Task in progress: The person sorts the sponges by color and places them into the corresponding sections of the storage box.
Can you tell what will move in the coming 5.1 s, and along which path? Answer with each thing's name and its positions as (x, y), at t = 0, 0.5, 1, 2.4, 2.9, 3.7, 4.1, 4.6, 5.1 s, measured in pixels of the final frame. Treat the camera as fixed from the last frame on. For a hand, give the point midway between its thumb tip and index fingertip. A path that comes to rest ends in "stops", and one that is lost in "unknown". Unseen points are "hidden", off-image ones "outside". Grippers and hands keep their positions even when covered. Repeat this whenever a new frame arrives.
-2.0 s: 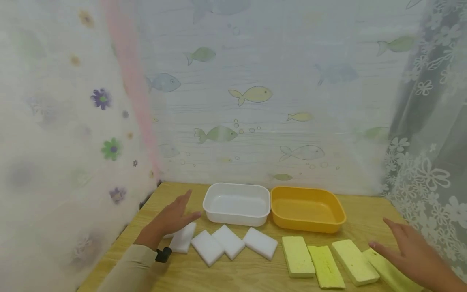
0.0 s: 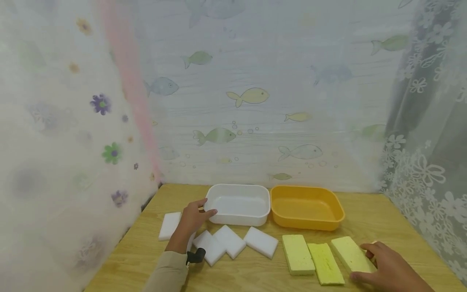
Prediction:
thick yellow sponge: (353, 258) (354, 257) (347, 250) (293, 208) (274, 200) (259, 192) (254, 191) (252, 193) (252, 194)
right hand: (352, 260) (355, 261) (350, 253) (296, 213) (278, 205) (260, 196) (255, 196) (253, 197) (252, 199)

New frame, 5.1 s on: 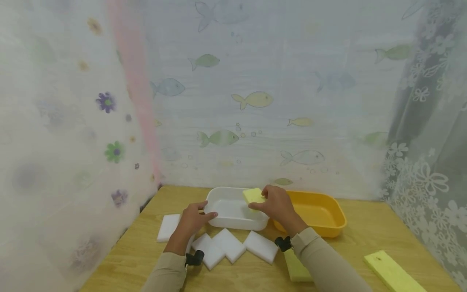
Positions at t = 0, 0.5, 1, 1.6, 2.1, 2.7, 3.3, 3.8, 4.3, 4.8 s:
thick yellow sponge: (254, 197) (254, 200) (254, 204) (253, 211) stops
right hand: (253, 202) (253, 205) (253, 203) (255, 201) (258, 202) (261, 209) (276, 214) (288, 225) (297, 233) (301, 246)

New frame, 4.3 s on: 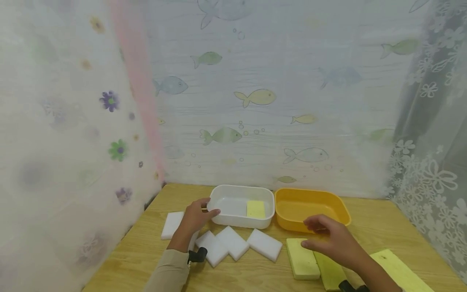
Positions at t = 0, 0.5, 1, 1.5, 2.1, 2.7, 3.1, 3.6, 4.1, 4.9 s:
thick yellow sponge: (303, 259) (303, 259) (303, 259) (303, 259) (303, 259) (301, 260) (299, 258) (295, 248) (284, 233) (271, 217)
right hand: (301, 232) (304, 245) (305, 251) (305, 253) (305, 254) (304, 254) (303, 252) (298, 244) (288, 232) (275, 215)

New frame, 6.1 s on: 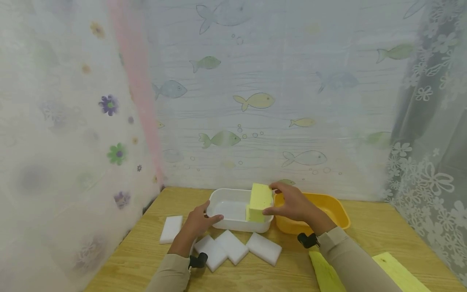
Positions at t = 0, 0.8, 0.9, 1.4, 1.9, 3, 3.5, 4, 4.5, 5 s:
thick yellow sponge: (260, 200) (256, 196) (255, 196) (253, 199) (254, 204) (255, 209) stops
right hand: (264, 199) (259, 196) (259, 196) (256, 199) (255, 203) (264, 206) (275, 211) (289, 224) (306, 237) (326, 253)

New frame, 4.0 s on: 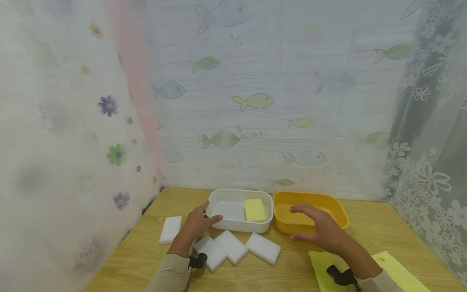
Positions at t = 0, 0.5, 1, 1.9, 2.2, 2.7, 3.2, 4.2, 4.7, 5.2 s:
thin bright yellow sponge: (325, 270) (325, 270) (325, 270) (325, 270) (325, 270) (325, 270) (326, 270) (314, 259) (304, 251) (297, 246)
right hand: (288, 224) (305, 236) (325, 253) (329, 262) (329, 265) (329, 266) (330, 264) (319, 255) (306, 246) (301, 242)

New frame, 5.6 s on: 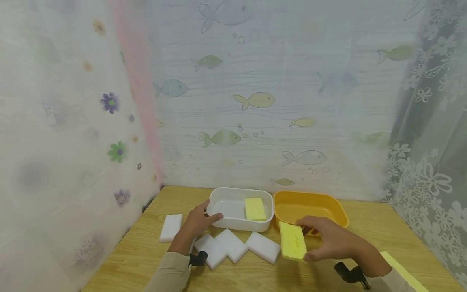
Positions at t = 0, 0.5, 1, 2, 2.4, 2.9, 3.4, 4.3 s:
thin bright yellow sponge: (293, 241) (285, 231) (278, 204) (264, 194) (255, 195) (248, 196) (240, 196) (233, 209)
right hand: (297, 237) (288, 230) (282, 205) (267, 196) (259, 197) (251, 197) (243, 197) (241, 207)

